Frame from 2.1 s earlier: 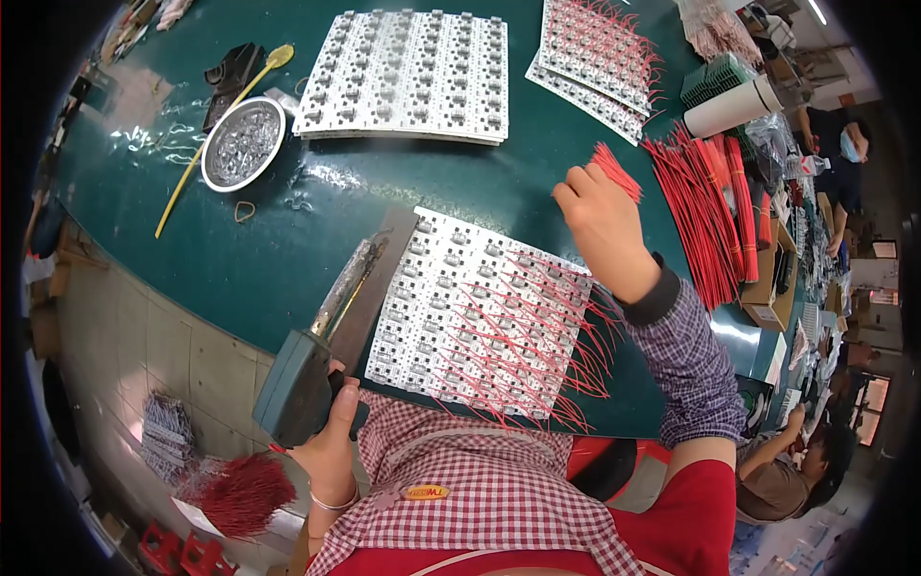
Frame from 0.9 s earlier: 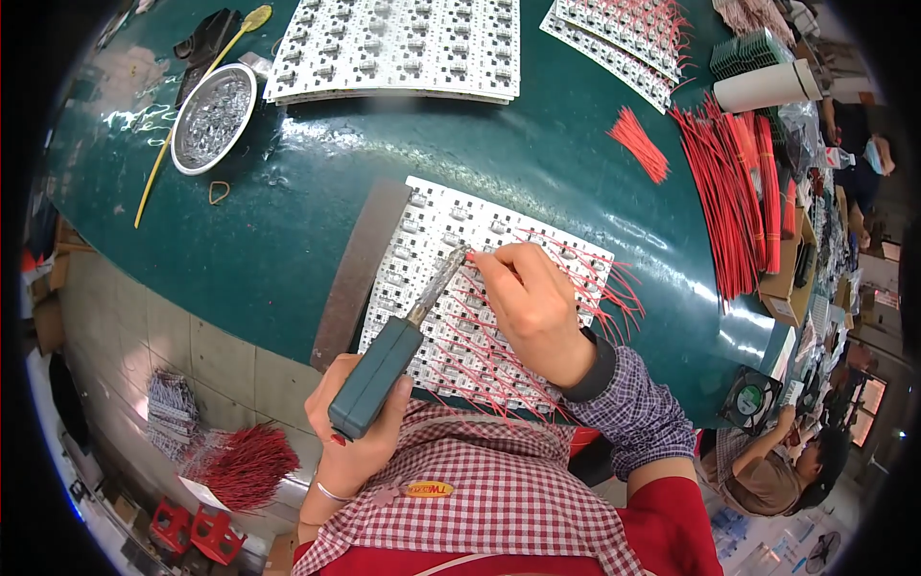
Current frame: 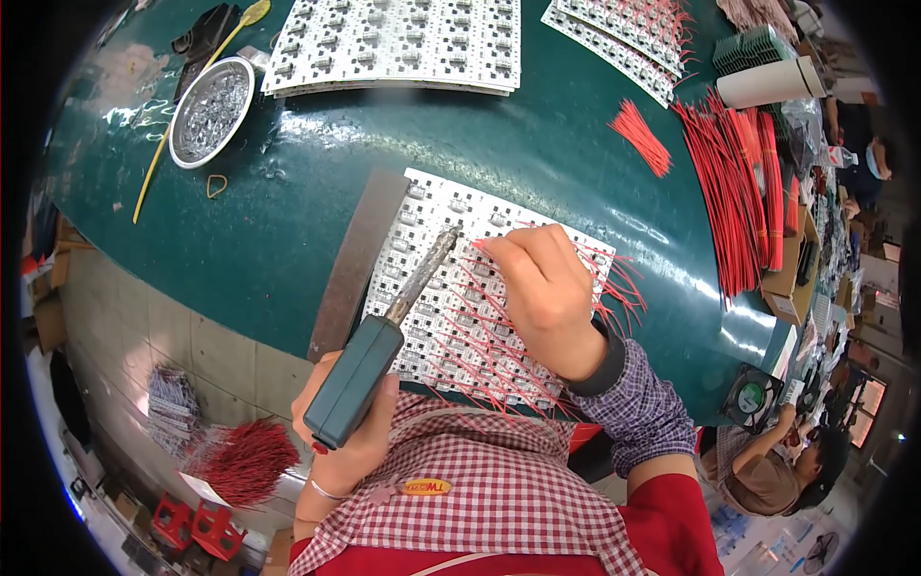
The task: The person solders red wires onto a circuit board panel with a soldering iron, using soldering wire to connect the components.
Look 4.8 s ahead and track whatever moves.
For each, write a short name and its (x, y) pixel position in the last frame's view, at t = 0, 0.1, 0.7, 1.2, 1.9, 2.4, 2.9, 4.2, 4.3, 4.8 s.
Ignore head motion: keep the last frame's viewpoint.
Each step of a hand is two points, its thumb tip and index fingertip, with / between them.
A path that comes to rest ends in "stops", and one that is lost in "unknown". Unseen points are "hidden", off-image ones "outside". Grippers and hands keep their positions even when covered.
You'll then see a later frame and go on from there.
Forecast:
teal soldering gun: (377, 334) (382, 328) (399, 323) (377, 337) (401, 303) (412, 297) (380, 305) (347, 300) (341, 296) (362, 285)
small bunch of red wires: (479, 245) (480, 241) (476, 240) (475, 239) (479, 225) (481, 225) (481, 224) (487, 216) (487, 215) (451, 201)
left hand: (388, 377)/(374, 359) (390, 373)/(375, 354) (399, 368)/(382, 357) (388, 378)/(374, 358) (397, 357)/(385, 336) (405, 355)/(385, 349) (392, 358)/(375, 336) (377, 354)/(348, 322) (371, 354)/(338, 320) (371, 341)/(352, 320)
right hand: (504, 267)/(493, 243) (505, 254)/(493, 239) (505, 264)/(488, 238) (504, 259)/(485, 238) (499, 246)/(491, 228) (499, 250)/(491, 227) (503, 240)/(497, 223) (514, 234)/(500, 218) (519, 233)/(504, 215) (475, 211)/(464, 200)

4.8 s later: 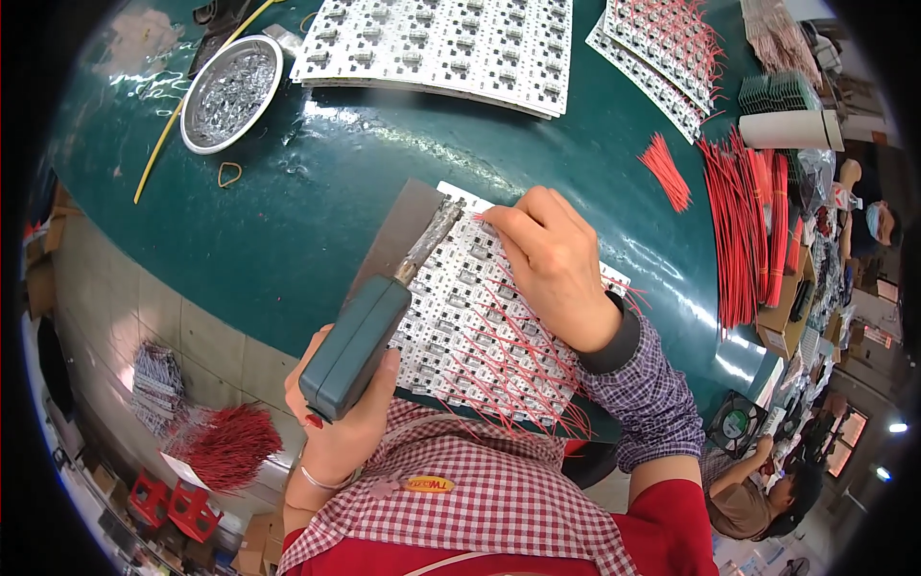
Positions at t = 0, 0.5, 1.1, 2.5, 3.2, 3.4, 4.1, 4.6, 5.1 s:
teal soldering gun: (383, 297) (400, 295) (378, 304) (375, 316) (387, 320) (365, 332) (312, 311) (315, 318) (355, 330)
small bunch of red wires: (479, 217) (477, 215) (479, 217) (478, 230) (472, 236) hidden hidden hidden hidden
small bunch of red wires: hidden hidden hidden hidden hidden hidden hidden (663, 161) (464, 254)
left hand: (388, 354)/(370, 332) (395, 353)/(381, 343) (382, 361)/(368, 339) (381, 371)/(365, 350) (386, 374)/(372, 363) (379, 382)/(363, 362) (353, 378)/(309, 329) (363, 385)/(325, 338) (375, 390)/(344, 353)
right hand: (502, 230)/(493, 218) (500, 227)/(489, 215) (501, 232)/(491, 220) (492, 240)/(485, 232) (487, 245)/(477, 236) unknown

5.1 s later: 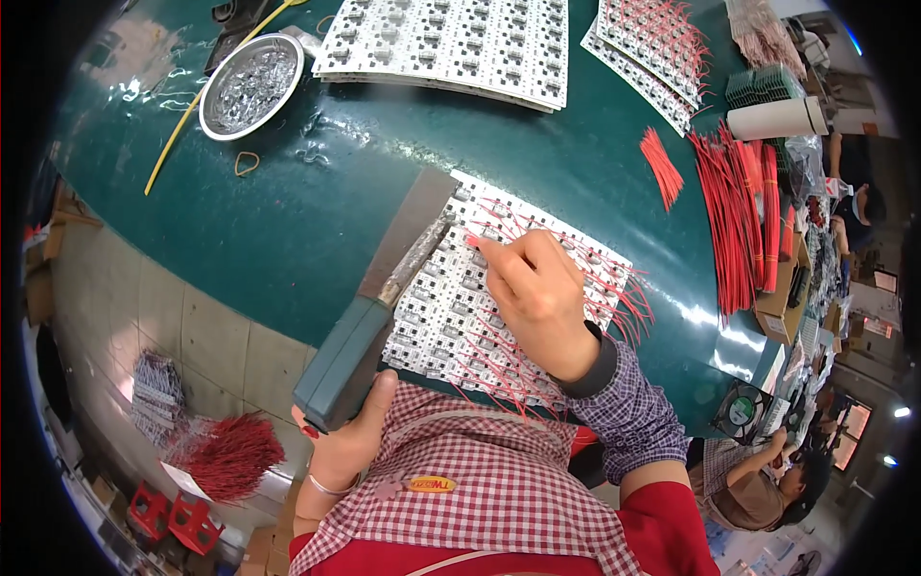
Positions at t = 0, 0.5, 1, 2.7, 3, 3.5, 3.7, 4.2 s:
teal soldering gun: (367, 317) (394, 314) (396, 313) (392, 332) (377, 339) (361, 341) (370, 340) (373, 340)
small bunch of red wires: (473, 240) (477, 242) (478, 244) (470, 252) (469, 252) (517, 275) (474, 284) (466, 264)
left hand: (388, 377)/(356, 339) (399, 368)/(384, 354) (398, 366)/(383, 356) (390, 381)/(378, 369) (385, 383)/(374, 371) stops
right hand: (495, 263)/(484, 246) (498, 263)/(488, 247) (499, 264)/(489, 247) (498, 268)/(484, 253) (494, 267)/(480, 254) (535, 299)/(526, 278) (505, 309)/(495, 290) (486, 283)/(472, 266)

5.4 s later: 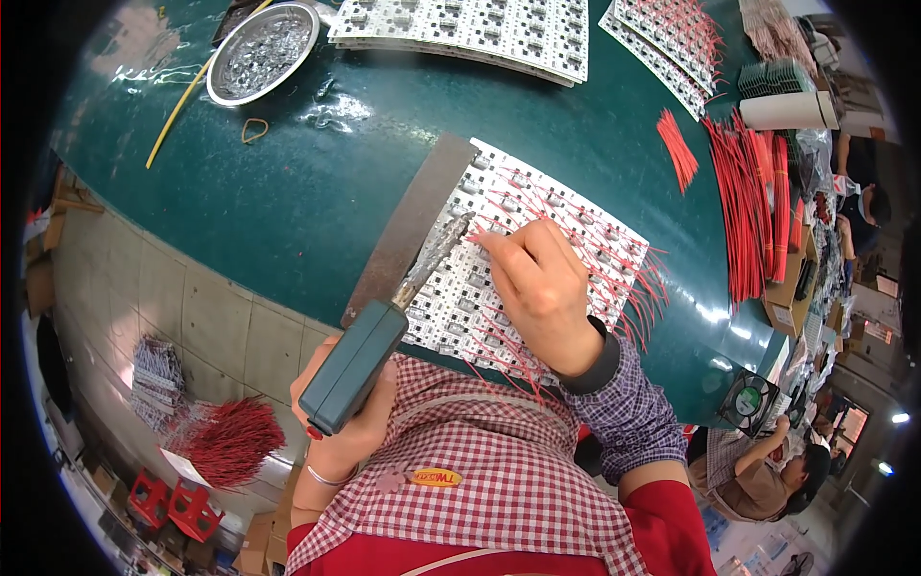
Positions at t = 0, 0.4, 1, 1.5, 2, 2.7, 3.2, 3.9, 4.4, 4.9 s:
teal soldering gun: (380, 320) (380, 323) (393, 328) (374, 340) (383, 337) (394, 327) (379, 337) (387, 336) (387, 337) (373, 350)
small bunch of red wires: (476, 238) (474, 245) (474, 248) (476, 248) (472, 256) (470, 247) (468, 248) (470, 256) (471, 256) (476, 264)
left hand: (384, 367)/(374, 350) (384, 371)/(373, 352) (389, 375)/(377, 363) (380, 385)/(369, 370) (383, 386)/(374, 367) (388, 378)/(379, 364) (385, 383)/(375, 369) (386, 384)/(377, 367) (382, 385)/(376, 375) (378, 395)/(368, 377)
right hand: (499, 257)/(491, 239) (511, 261)/(492, 241) (510, 264)/(490, 244) (505, 262)/(493, 246) (487, 274)/(486, 265) (492, 276)/(482, 246) (491, 277)/(483, 244) (488, 275)/(479, 260) (484, 274)/(481, 263) (496, 276)/(485, 265)

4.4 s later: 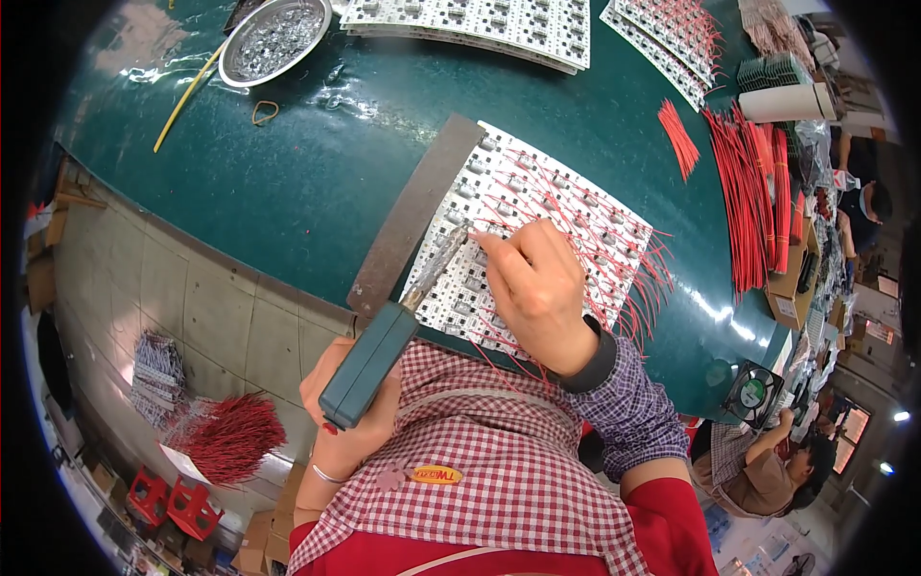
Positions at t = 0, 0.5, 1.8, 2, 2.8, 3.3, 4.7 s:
teal soldering gun: (393, 320) (378, 333) (373, 345) (361, 346) (385, 339) (384, 337) (360, 366)
small bunch of red wires: (479, 238) (484, 244) (480, 246) (533, 275) (468, 258) (468, 255) (467, 268)
left hand: (386, 370)/(380, 358) (382, 380)/(373, 361) (379, 388)/(371, 374) (375, 387)/(363, 370) (382, 385)/(373, 368) (377, 385)/(367, 371) (346, 402)/(332, 391)
right hand: (491, 256)/(489, 244) (504, 258)/(493, 245) (501, 263)/(490, 249) (557, 304)/(543, 284) (485, 271)/(475, 261) (483, 271)/(475, 260) (480, 286)/(477, 276)

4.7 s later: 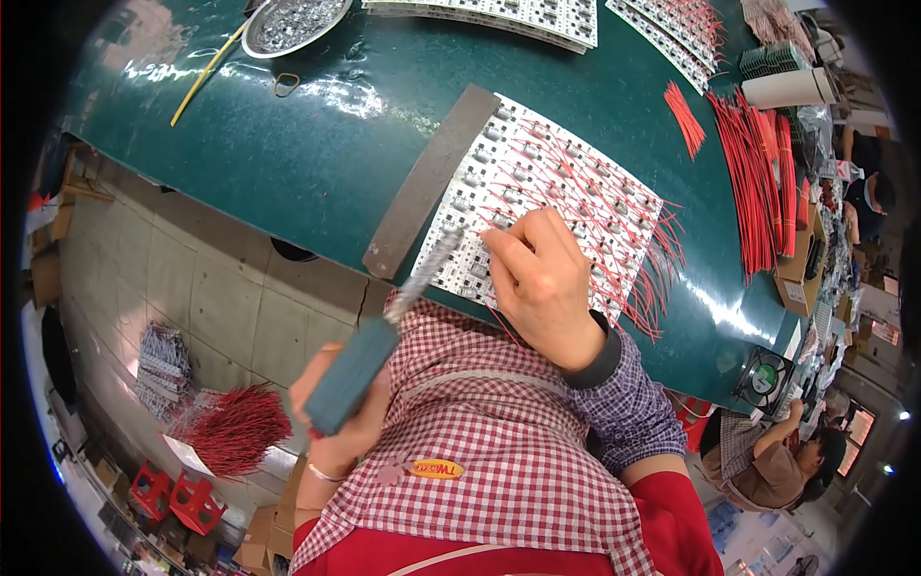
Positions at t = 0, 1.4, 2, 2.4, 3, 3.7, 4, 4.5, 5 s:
teal soldering gun: (374, 336) (251, 305) (365, 330) (392, 322) (375, 337) (393, 325) (377, 334) (371, 344) (386, 345)
small bunch of red wires: hidden (689, 100) (477, 249) (474, 249) (474, 248) (474, 247) (475, 247) (472, 257) (470, 260)
left hand: (358, 373)/(344, 360) (303, 357)/(262, 319) (383, 376)/(370, 359) (393, 371)/(385, 359) (381, 379)/(374, 367) (391, 369)/(385, 358) (383, 377)/(376, 366) (382, 385)/(372, 370) (389, 384)/(379, 374)
right hand: (497, 251)/(495, 240) (695, 102)/(698, 99) (496, 265)/(486, 250) (494, 266)/(485, 250) (494, 267)/(485, 249) (491, 270)/(485, 248) (491, 265)/(485, 251) (505, 274)/(491, 255) (500, 272)/(482, 258)

